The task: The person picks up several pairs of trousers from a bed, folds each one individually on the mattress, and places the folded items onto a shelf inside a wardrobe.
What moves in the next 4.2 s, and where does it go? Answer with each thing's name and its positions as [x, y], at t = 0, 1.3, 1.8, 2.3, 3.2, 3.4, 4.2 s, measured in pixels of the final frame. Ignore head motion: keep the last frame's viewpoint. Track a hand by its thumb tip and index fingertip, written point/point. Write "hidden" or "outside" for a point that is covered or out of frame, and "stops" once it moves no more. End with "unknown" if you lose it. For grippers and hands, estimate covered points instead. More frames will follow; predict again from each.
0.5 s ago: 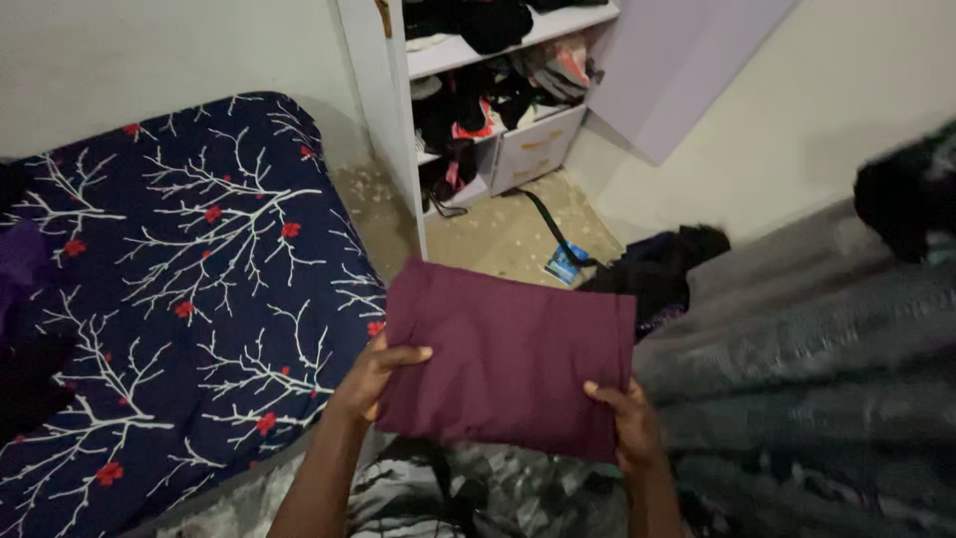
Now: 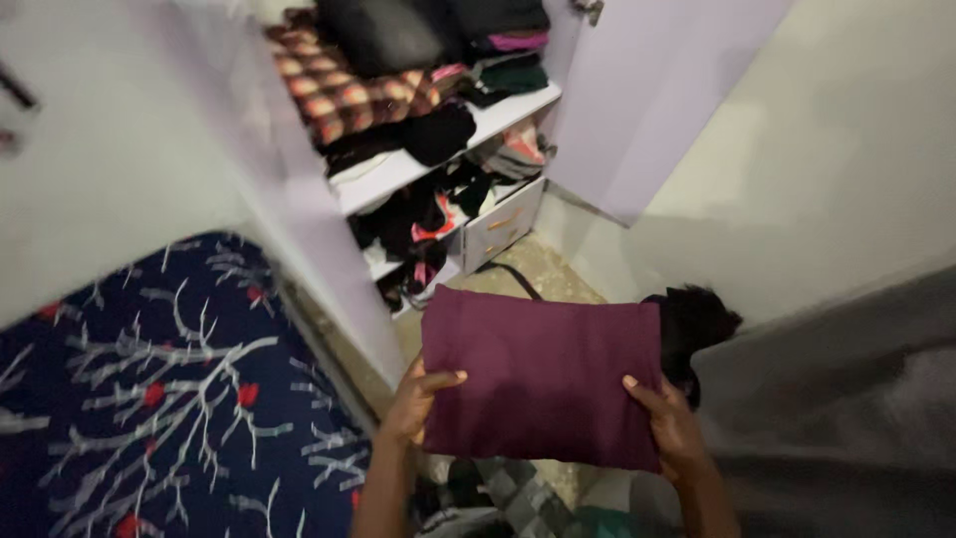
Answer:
folded maroon trousers: [541, 380] [485, 109] [493, 59] outside outside outside outside
left hand: [460, 378]/[459, 338] [438, 83]/[416, 78] [455, 10]/[435, 9] outside outside outside outside
right hand: [631, 377]/[617, 356] [545, 109]/[548, 124] [549, 50]/[536, 74] outside/[482, 18] outside outside outside

